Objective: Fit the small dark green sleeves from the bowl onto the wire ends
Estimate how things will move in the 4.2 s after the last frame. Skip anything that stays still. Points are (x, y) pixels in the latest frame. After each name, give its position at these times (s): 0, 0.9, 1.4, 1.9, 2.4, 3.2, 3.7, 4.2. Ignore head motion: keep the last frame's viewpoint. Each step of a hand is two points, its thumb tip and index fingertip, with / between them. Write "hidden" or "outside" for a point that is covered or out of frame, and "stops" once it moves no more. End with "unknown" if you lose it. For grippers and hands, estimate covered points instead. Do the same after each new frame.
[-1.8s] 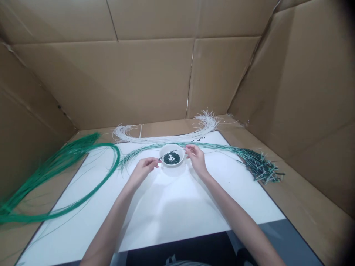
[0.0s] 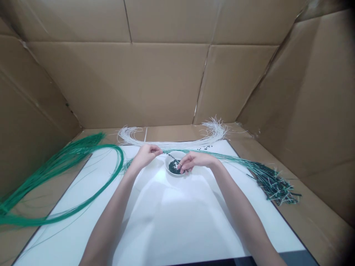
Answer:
wire strand with dark green sleeves: (171, 156) (171, 160) (173, 160) (175, 155) (174, 155) (171, 154) (190, 136) (191, 146)
left hand: (163, 151)/(162, 155) (167, 157)/(167, 160) (169, 156)/(168, 159) (169, 151)/(168, 154) (169, 151)/(168, 155) (165, 151)/(162, 155) (120, 138)/(120, 137) (131, 141)/(131, 141)
right hand: (183, 169)/(179, 170) (182, 169)/(174, 165) (178, 167)/(179, 172) (183, 171)/(179, 171) (180, 165)/(179, 169) (179, 160)/(179, 167) (266, 139)/(264, 141) (253, 148)/(254, 151)

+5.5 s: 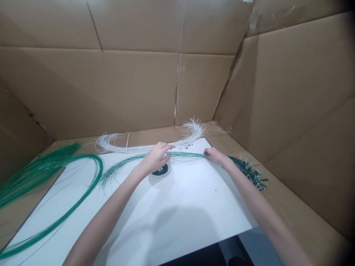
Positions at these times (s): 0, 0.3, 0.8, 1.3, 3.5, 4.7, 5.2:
bundle of sleeved green and white wires: (187, 154) (200, 154) (189, 146) (189, 141) (171, 152) (173, 152) (174, 152)
left hand: (170, 154)/(176, 149) (193, 160)/(196, 151) (198, 154)/(200, 153) (198, 151)/(193, 150) unknown
right hand: (206, 157)/(205, 155) (208, 157)/(205, 156) (211, 155)/(205, 154) (206, 150)/(207, 151) (218, 154)/(222, 152) (218, 157)/(217, 152) (214, 157)/(213, 150)

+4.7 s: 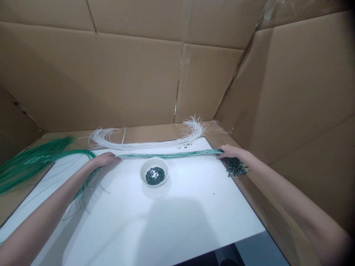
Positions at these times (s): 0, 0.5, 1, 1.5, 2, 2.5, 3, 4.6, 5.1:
right hand: (218, 158)/(217, 153) (213, 158)/(213, 150) (207, 154)/(204, 153) (211, 154)/(211, 154) (210, 155)/(210, 153) (216, 156)/(213, 153) (213, 156)/(210, 152) (230, 155)/(227, 152) (216, 160)/(210, 154)

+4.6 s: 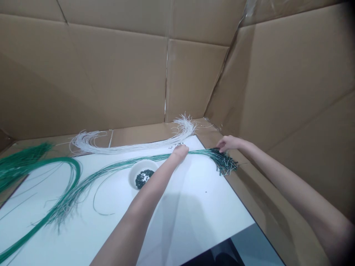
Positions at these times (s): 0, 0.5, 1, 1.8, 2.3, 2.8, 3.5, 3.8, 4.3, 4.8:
bundle of sleeved green and white wires: hidden (162, 157) (162, 156) (162, 156) (167, 158) (166, 157) (170, 158) stops
right hand: (220, 152)/(217, 149) (207, 158)/(202, 152) (212, 157)/(204, 151) (211, 151)/(210, 152) (222, 155)/(219, 153) (215, 154)/(211, 148) (187, 146)/(183, 145) (167, 148)/(165, 148) (162, 143)/(162, 142) (164, 144)/(164, 144)

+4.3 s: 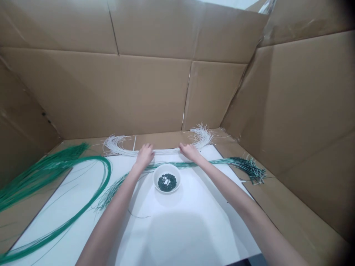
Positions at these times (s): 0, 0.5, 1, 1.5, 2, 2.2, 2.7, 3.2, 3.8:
single white wire: hidden hidden (178, 150) (178, 146) (180, 147) (184, 143) (213, 127) (253, 120) (217, 161)
left hand: (154, 153)/(155, 148) (166, 157)/(167, 154) (174, 154)/(175, 153) (170, 148)/(169, 149) (175, 151)/(176, 151) (172, 149)/(173, 149) (170, 150)/(171, 149) (169, 150)/(170, 147) (116, 152)/(118, 149)
right hand: (182, 149)/(181, 148) (184, 150)/(183, 150) (181, 150)/(180, 151) (186, 149)/(185, 152) (187, 145)/(186, 146) (197, 140)/(195, 141) (246, 113)/(247, 113) (296, 101)/(298, 102) (201, 159)/(200, 162)

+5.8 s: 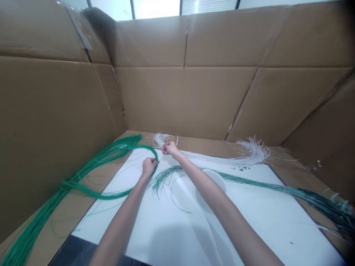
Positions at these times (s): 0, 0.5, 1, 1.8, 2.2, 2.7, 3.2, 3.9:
single white wire: hidden outside outside outside outside outside (350, 239) (258, 165)
single green wire: (159, 150) (209, 136) (218, 144) (198, 139) (197, 142) (234, 205) (235, 209) (251, 235)
left hand: (159, 161)/(156, 159) (159, 162)/(156, 159) (190, 146)/(186, 146) (203, 136)/(207, 139) (198, 132)/(203, 135) (175, 127)/(175, 132) (187, 129)/(187, 134) (244, 164)/(245, 165)
right hand: (162, 143)/(162, 144) (281, 106)/(284, 103) (262, 144)/(262, 145) (245, 183)/(242, 185) (241, 195)/(232, 189) (333, 241)/(319, 233) outside (248, 165)/(242, 166)

